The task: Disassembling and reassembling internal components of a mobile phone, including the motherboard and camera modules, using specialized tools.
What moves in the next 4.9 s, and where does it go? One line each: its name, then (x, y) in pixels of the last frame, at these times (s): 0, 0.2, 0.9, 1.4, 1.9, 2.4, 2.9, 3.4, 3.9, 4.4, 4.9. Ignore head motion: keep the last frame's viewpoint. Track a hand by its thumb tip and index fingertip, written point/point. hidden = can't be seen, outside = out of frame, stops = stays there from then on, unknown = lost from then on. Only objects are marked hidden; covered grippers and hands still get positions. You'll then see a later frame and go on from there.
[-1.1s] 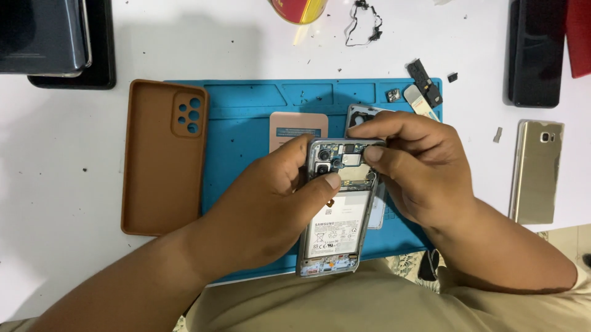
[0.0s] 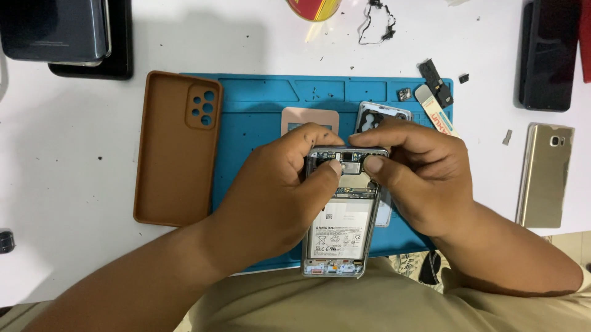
opened phone with exposed motherboard and battery: (342, 208) (342, 209) (338, 213) (368, 190) (364, 182) (349, 200) (347, 202) (348, 201) (347, 199) (346, 202) (346, 205)
left hand: (336, 166)/(351, 164) (338, 167)/(351, 166) (340, 166)/(340, 174) (356, 184)/(364, 135) (356, 189)/(348, 136) (333, 174)/(326, 165) (341, 183)/(339, 169) (346, 188)/(337, 170) (346, 188)/(336, 174) (341, 182)/(332, 172) (335, 177)/(328, 176)
right hand: (367, 161)/(357, 141) (368, 161)/(358, 141) (358, 163)/(349, 144) (400, 128)/(391, 108) (389, 152)/(393, 104) (371, 176)/(355, 139) (368, 182)/(352, 145) (366, 179)/(356, 150) (366, 179)/(356, 152) (362, 176)/(350, 150) (352, 174)/(345, 151)

